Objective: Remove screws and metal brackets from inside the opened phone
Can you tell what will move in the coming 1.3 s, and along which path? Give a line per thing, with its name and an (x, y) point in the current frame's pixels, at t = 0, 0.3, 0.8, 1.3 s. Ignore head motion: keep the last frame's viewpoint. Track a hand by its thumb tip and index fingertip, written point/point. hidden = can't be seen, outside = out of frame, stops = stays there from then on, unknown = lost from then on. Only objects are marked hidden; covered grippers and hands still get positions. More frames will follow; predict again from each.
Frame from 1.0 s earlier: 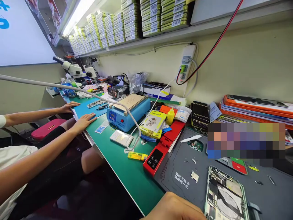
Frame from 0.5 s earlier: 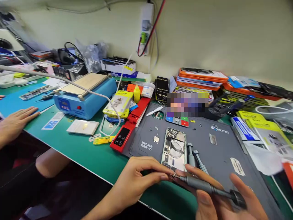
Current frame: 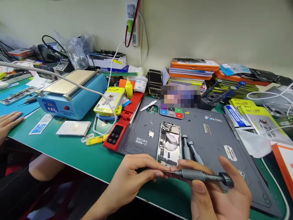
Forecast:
gray precision screwdriver: (200, 176) (198, 175) (194, 173) (232, 180)
left hand: (162, 169)/(171, 167) (164, 173)/(173, 170) (165, 176)/(174, 173) (153, 158)/(159, 164)
right hand: (199, 174)/(216, 157) (199, 174)/(215, 154) (196, 173)/(209, 152) (214, 172)/(265, 168)

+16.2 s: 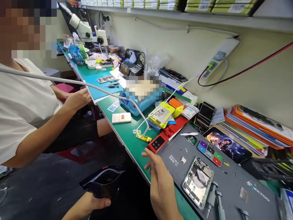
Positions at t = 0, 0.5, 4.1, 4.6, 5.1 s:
blue foil snack pouch: (104, 182) (121, 163) hidden (110, 144) hidden
left hand: (110, 199)/(114, 191) (124, 173)/(124, 158) unknown

